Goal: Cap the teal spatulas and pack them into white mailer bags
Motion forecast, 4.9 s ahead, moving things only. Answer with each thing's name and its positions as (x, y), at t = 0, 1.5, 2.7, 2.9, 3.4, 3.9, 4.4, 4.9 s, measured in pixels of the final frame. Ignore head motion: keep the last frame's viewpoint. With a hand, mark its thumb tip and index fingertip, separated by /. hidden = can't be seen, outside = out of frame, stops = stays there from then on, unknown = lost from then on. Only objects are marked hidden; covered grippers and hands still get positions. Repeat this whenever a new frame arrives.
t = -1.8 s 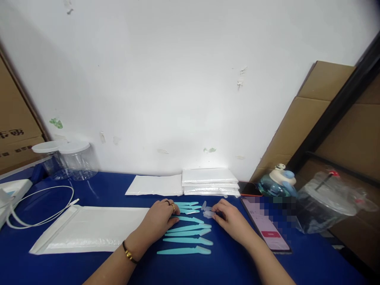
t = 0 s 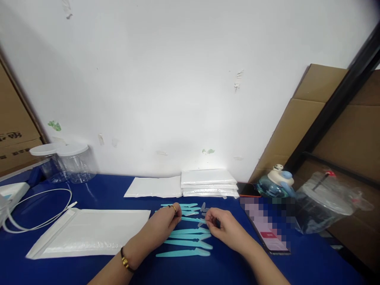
teal spatula: (185, 219) (181, 227) hidden hidden hidden hidden hidden hidden
teal spatula: hidden (182, 217) (177, 231) (173, 239) stops
teal spatula: hidden hidden hidden (177, 208) (178, 213) (178, 216) (185, 225) hidden
clear plastic cap: hidden hidden (206, 219) (205, 212) (204, 210) (203, 213) hidden hidden
left hand: (178, 217)/(179, 220) (179, 212)/(177, 218) (174, 215)/(173, 217) (172, 206)/(171, 211) (176, 206)/(171, 216) (176, 207)/(172, 218) (183, 218)/(180, 226) (177, 216)/(180, 212)
right hand: (210, 224)/(209, 228) (211, 219)/(208, 223) (213, 218)/(212, 221) (212, 214)/(211, 217) (212, 212)/(208, 214) (213, 215)/(205, 215) (212, 216)/(208, 216) (213, 217)/(210, 221)

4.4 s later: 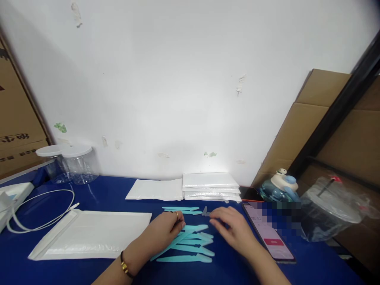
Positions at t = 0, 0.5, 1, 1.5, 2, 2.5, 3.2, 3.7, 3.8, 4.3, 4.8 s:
white padded mailer bag: (91, 234) (91, 234) (91, 234) (91, 234) (91, 234) (91, 234) (91, 234) (91, 234) (91, 234) (91, 234) (99, 241)
bunch of teal spatulas: hidden hidden hidden hidden (185, 242) (187, 239) (189, 243) (196, 251) (196, 251) (213, 259) (231, 241)
teal spatula: (183, 212) (182, 212) (184, 221) (186, 225) (186, 225) hidden hidden hidden hidden hidden hidden
teal spatula: (180, 208) (180, 208) (180, 208) (180, 208) (185, 217) hidden hidden hidden hidden hidden hidden
clear plastic cap: (205, 210) (205, 210) (205, 210) (209, 216) (202, 217) hidden hidden hidden hidden hidden hidden
left hand: (184, 222)/(181, 230) (178, 220)/(182, 215) (177, 219)/(175, 225) (177, 215)/(180, 210) (177, 213)/(177, 219) (183, 257)/(185, 216) (188, 251)/(188, 240) (213, 246)/(209, 251) (212, 248)/(204, 260) outside (84, 244)/(71, 240)
right hand: (213, 220)/(209, 220) (214, 222)/(212, 225) (213, 222)/(209, 227) (213, 211)/(214, 216) (210, 217)/(208, 220) (192, 263)/(191, 215) (195, 242)/(190, 235) (176, 241)/(170, 220) (174, 239)/(165, 223) (200, 269)/outside (224, 220)/(220, 224)

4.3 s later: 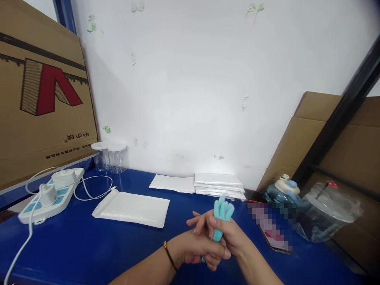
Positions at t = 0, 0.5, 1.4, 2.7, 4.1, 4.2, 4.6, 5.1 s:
white padded mailer bag: (133, 209) (136, 210) (202, 227) (212, 234) (207, 236) (211, 233) (216, 230) (213, 231)
bunch of teal spatulas: (220, 223) (234, 217) (231, 174) (242, 177) (242, 184) (254, 177) (255, 178) (244, 185)
left hand: (229, 259)/(217, 252) (124, 213)/(114, 209) (200, 199)/(208, 202) (209, 202)/(216, 206) (211, 201)/(212, 200) (205, 198)/(205, 198) (209, 208)/(209, 205) unknown
right hand: (212, 217)/(213, 233) (229, 200)/(226, 203) (226, 153)/(219, 163) (228, 164)/(223, 176) (234, 164)/(229, 175) (238, 163)/(231, 176) (236, 166)/(230, 177) (232, 168)/(229, 187)

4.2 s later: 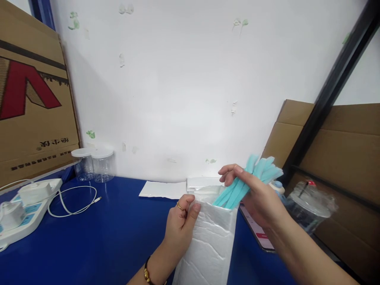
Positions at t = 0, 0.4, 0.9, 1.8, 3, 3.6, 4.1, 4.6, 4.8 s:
white padded mailer bag: (207, 244) (211, 240) (209, 241) (202, 244) (207, 172) (212, 181) stops
white padded mailer bag: (164, 190) (164, 190) (164, 190) (164, 190) (164, 190) (161, 182) (181, 222) (195, 214) (186, 210)
bunch of teal spatulas: (246, 183) (248, 185) (237, 192) (214, 216) hidden hidden hidden hidden hidden
left hand: (199, 207)/(199, 207) (203, 217)/(204, 213) unknown
right hand: (231, 170)/(224, 183) (229, 173)/(223, 184) (225, 176)/(223, 195) (215, 209)/(207, 194) (225, 171)/(224, 174) (220, 183)/(219, 176) (206, 200)/(201, 202) (220, 209)/(216, 211) (227, 214)/(218, 200)

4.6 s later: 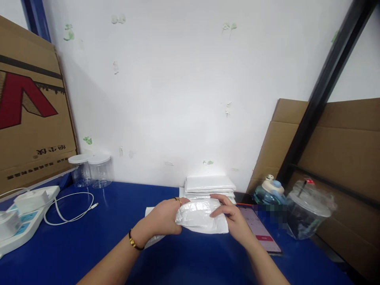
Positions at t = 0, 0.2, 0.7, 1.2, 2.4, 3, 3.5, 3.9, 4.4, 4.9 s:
white padded mailer bag: (187, 218) (180, 214) (176, 207) (161, 191) (128, 187) (131, 203) stops
teal spatula: hidden hidden hidden hidden (164, 221) (163, 225) (183, 217) (189, 208) (185, 202) (185, 202)
teal spatula: hidden hidden hidden hidden hidden (184, 233) (184, 233) (184, 233) (189, 228) (184, 213)
left hand: (179, 229)/(192, 208) (174, 224)/(185, 209) (169, 222)/(177, 207) (164, 197)/(173, 194) (117, 196)/(135, 179) (156, 226)/(162, 222) (180, 214)/(179, 218) (184, 206)/(185, 211) (188, 232)/(187, 228) (183, 214)/(183, 215)
right hand: (216, 212)/(212, 214) (224, 217)/(215, 203) (212, 235)/(208, 208) (198, 237)/(198, 213) (196, 238)/(195, 217) (217, 228)/(210, 218) (208, 219)/(206, 218) (205, 210)/(205, 213) (203, 219)/(202, 217) (204, 213)/(205, 216)

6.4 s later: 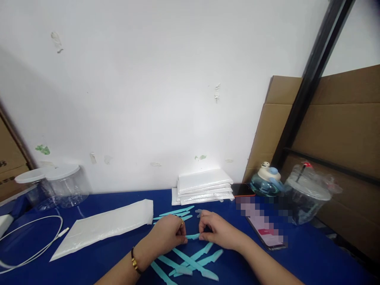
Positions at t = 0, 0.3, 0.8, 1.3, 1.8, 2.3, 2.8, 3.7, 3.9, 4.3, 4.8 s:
teal spatula: (185, 237) (175, 219) hidden hidden hidden hidden hidden hidden hidden hidden hidden
teal spatula: (194, 258) (194, 258) (191, 243) (175, 218) hidden hidden hidden hidden hidden hidden hidden
teal spatula: (201, 263) (201, 263) (201, 263) (201, 263) (192, 244) hidden hidden hidden hidden hidden hidden
teal spatula: (191, 262) (191, 262) (191, 262) (191, 262) (191, 262) (191, 262) (188, 239) hidden hidden hidden hidden
teal spatula: (169, 262) (169, 262) (169, 262) (169, 262) (169, 262) (169, 262) (169, 262) (188, 239) (181, 223) (181, 222) hidden
teal spatula: (160, 272) (160, 272) (160, 272) (160, 272) (160, 272) (160, 272) (160, 272) (160, 272) (160, 272) (160, 272) (169, 278)
left hand: (184, 240)/(182, 240) (175, 222)/(175, 216) (191, 246)/(189, 248) (177, 221)/(177, 219) (191, 247)/(190, 248) (184, 238)/(182, 231) (184, 240)/(183, 241) (186, 243)/(186, 239) (179, 229)/(179, 228) (178, 226)/(177, 226) outside/(165, 276)
right hand: (202, 237)/(203, 235) (210, 221)/(210, 219) (210, 244)/(210, 239) (211, 219)/(212, 220) (215, 246)/(214, 242) (210, 242)/(211, 237) (213, 240)/(214, 240) (196, 240)/(197, 240) (201, 224)/(203, 233) (205, 214)/(205, 219) (208, 215)/(207, 220)

